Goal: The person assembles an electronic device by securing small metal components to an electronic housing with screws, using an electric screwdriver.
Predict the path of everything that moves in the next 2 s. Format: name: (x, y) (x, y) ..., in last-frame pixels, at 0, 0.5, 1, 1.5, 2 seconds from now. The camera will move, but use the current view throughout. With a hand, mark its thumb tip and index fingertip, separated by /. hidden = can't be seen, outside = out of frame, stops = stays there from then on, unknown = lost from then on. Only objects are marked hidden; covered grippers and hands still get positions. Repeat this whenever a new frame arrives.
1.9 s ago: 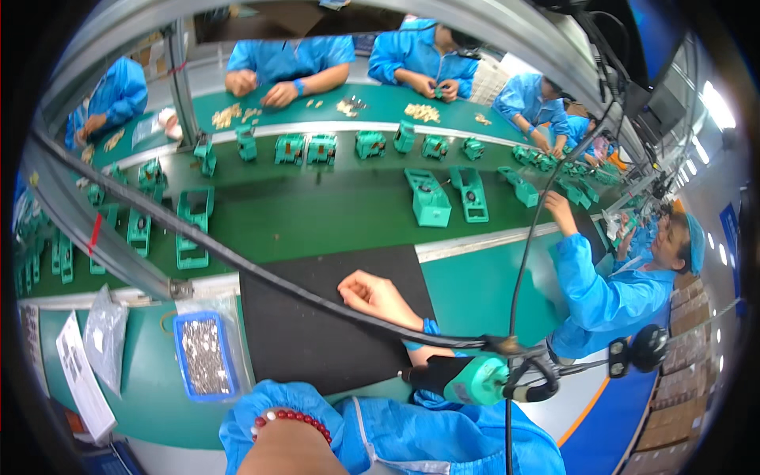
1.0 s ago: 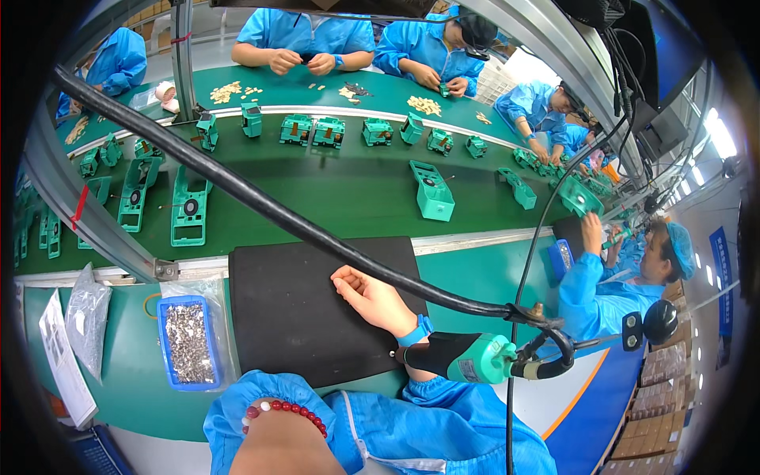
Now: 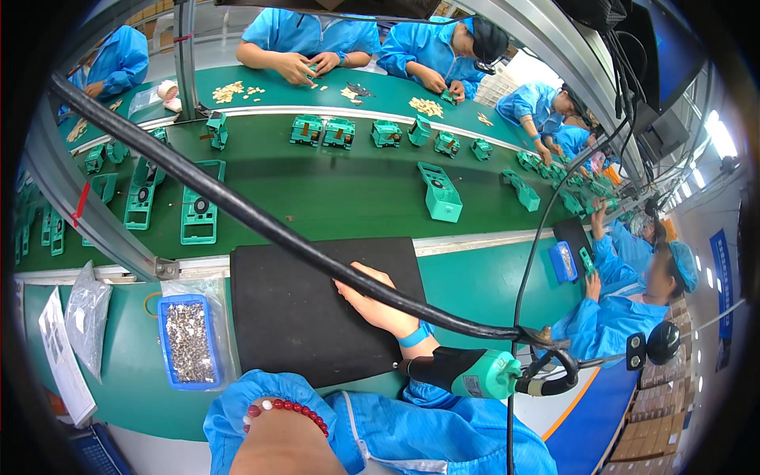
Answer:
left hand: outside outside (156, 404)/(212, 443) unknown

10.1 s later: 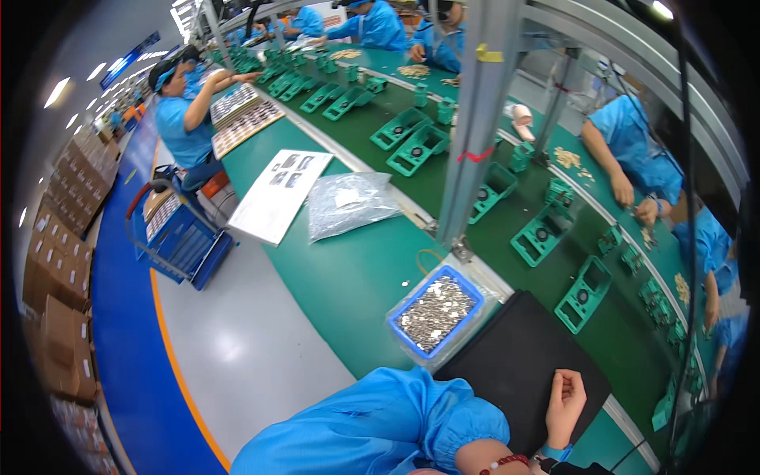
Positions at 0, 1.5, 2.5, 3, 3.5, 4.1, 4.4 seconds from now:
right hand: (560, 375)/(558, 374) (554, 375)/(556, 369) (576, 391)/(575, 391) stops

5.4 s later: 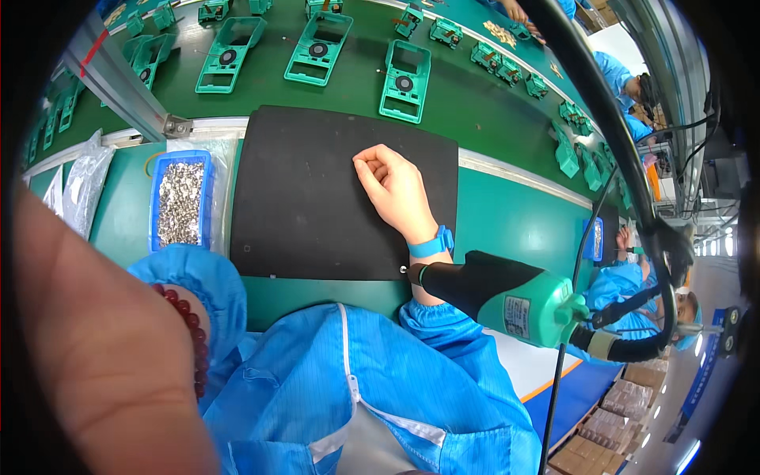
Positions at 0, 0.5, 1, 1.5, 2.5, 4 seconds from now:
green plastic housing with round black buzzer: (318, 50) (318, 50) (318, 50) (318, 50) (318, 50) (289, 185)
right hand: (360, 169)/(363, 166) (366, 174)/(368, 169) (366, 170)/(368, 168) (358, 171)/(361, 169) (353, 171)/(353, 167) (555, 261)/(546, 241)

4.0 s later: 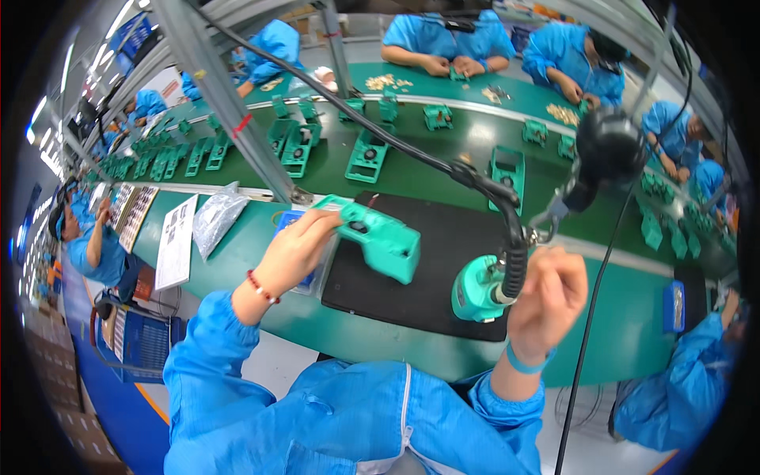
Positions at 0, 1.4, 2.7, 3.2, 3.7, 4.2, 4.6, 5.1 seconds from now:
green plastic housing with round black buzzer: (370, 235) (391, 310) (374, 305) (374, 305) (388, 301) (391, 302) (392, 305) (386, 306)
green and black electric screwdriver: (481, 290) (494, 284) (415, 287) (412, 282) (421, 281) (436, 276) (404, 291) (404, 327)
left hand: (331, 235)/(338, 223) (383, 380)/(397, 353) (302, 254)/(295, 253) (344, 304)/(346, 294) (391, 336)/(387, 325) (399, 337)/(394, 327) (403, 336)/(398, 327) (408, 349)/(397, 341)
right hand: (551, 276)/(540, 260) (471, 293)/(511, 226) (397, 282)/(413, 272) (395, 279)/(411, 268) (387, 281)/(411, 272) (399, 273)/(415, 270) (391, 301)/(409, 279) (393, 339)/(411, 310)

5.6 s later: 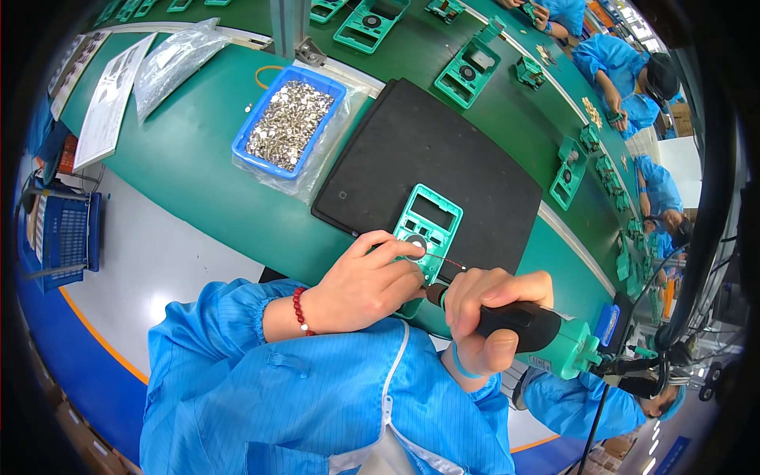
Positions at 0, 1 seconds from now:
green and black electric screwdriver: (531, 330) (522, 290)
left hand: (416, 295)/(410, 284) (284, 128)/(284, 117)
right hand: (504, 351)/(496, 294) (488, 281)/(491, 254)

